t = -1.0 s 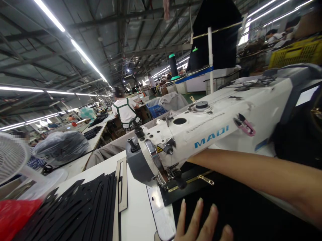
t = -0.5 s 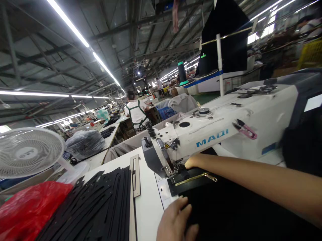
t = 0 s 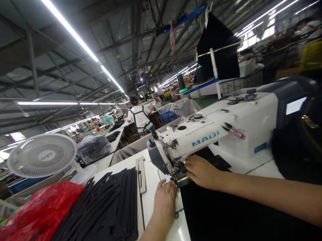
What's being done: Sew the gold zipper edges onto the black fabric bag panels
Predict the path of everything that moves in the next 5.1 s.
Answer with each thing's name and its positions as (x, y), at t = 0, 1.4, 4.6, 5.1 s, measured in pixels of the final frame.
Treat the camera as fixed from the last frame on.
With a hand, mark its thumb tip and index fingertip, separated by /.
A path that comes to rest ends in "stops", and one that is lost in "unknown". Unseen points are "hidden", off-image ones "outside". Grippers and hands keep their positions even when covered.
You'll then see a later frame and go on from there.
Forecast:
black fabric panel with framed gold zipper: (221, 208) (228, 212) (238, 207) (236, 199)
left hand: (172, 189)/(179, 189) (178, 184)/(180, 185) (184, 232)/(186, 207) (184, 208)/(191, 206)
right hand: (184, 172)/(185, 175) (184, 181)/(184, 183) unknown

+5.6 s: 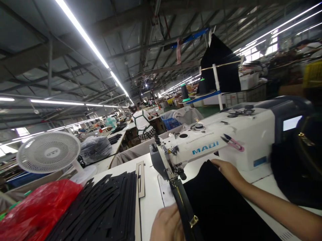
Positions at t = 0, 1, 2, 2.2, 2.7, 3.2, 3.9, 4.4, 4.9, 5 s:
black fabric panel with framed gold zipper: (219, 208) (229, 222) (226, 225) (225, 223) (222, 210) (220, 202) (206, 185) stops
left hand: (178, 223)/(187, 209) (178, 214)/(186, 201) (179, 208)/(186, 200) (179, 207)/(186, 199) (180, 215)/(187, 205) (180, 210)/(188, 209) (174, 201)/(182, 198) (176, 213)/(183, 198) stops
right hand: (212, 168)/(207, 169) (204, 161)/(210, 172) (192, 202)/(181, 197) (189, 198)/(178, 191) outside/(191, 237) (203, 237)/(190, 235) (192, 210)/(181, 210) (181, 183)/(181, 186) (177, 176)/(180, 178) (177, 175)/(179, 178)

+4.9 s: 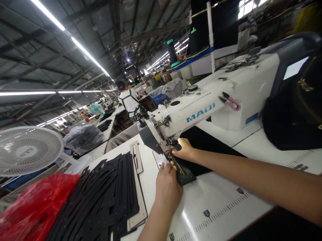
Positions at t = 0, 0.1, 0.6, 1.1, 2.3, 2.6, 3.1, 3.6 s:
black fabric panel with framed gold zipper: (201, 151) (200, 150) (200, 148) (196, 149) (195, 145) (191, 140) stops
left hand: (173, 181)/(178, 169) (173, 182)/(178, 169) (171, 180)/(178, 168) (168, 179)/(172, 177) (170, 172)/(177, 170) (167, 164)/(173, 163) (169, 163)/(172, 162) (166, 163)/(171, 161)
right hand: (171, 148)/(173, 150) (170, 148)/(173, 150) (174, 156)/(175, 156) (201, 138)/(209, 136) (185, 167)/(175, 166) (179, 159)/(171, 162) (177, 157)/(170, 161) (176, 158)/(169, 162)

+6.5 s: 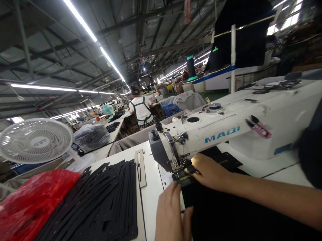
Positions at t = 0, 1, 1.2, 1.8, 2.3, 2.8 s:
black fabric panel with framed gold zipper: (226, 204) (236, 215) (230, 216) (231, 211) (253, 214) outside
left hand: (186, 206)/(183, 187) (176, 182)/(181, 183) (175, 183)/(181, 184) (176, 183)/(181, 184) (181, 200)/(183, 198) unknown
right hand: (187, 175)/(186, 174) (186, 180)/(182, 180) (186, 180)/(180, 180) (187, 180)/(181, 179) (200, 213)/(198, 181) unknown

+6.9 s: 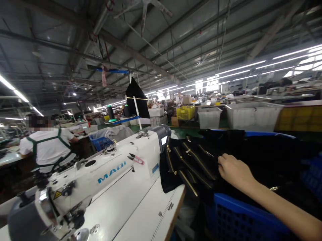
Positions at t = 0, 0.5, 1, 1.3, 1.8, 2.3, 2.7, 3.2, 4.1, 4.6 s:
black fabric panel with gold zipper: (239, 167) (142, 221) outside outside outside outside outside outside outside (140, 233)
right hand: (223, 163)/(222, 166) outside outside outside/(112, 236) outside outside outside outside outside outside

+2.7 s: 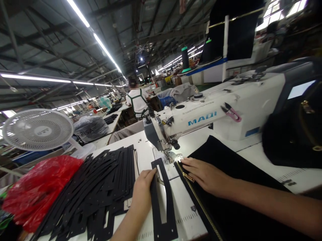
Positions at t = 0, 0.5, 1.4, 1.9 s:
black fabric panel with gold zipper: (229, 191) (226, 188) (221, 179) (224, 174)
black slotted zipper frame strip: (162, 197) (191, 195) (188, 190) (187, 176)
left hand: (149, 183)/(159, 172) (178, 181)/(184, 172) (174, 175)/(181, 167) unknown
right hand: (192, 176)/(183, 171) (191, 176)/(179, 169) (190, 175)/(176, 164) (189, 182)/(178, 161)

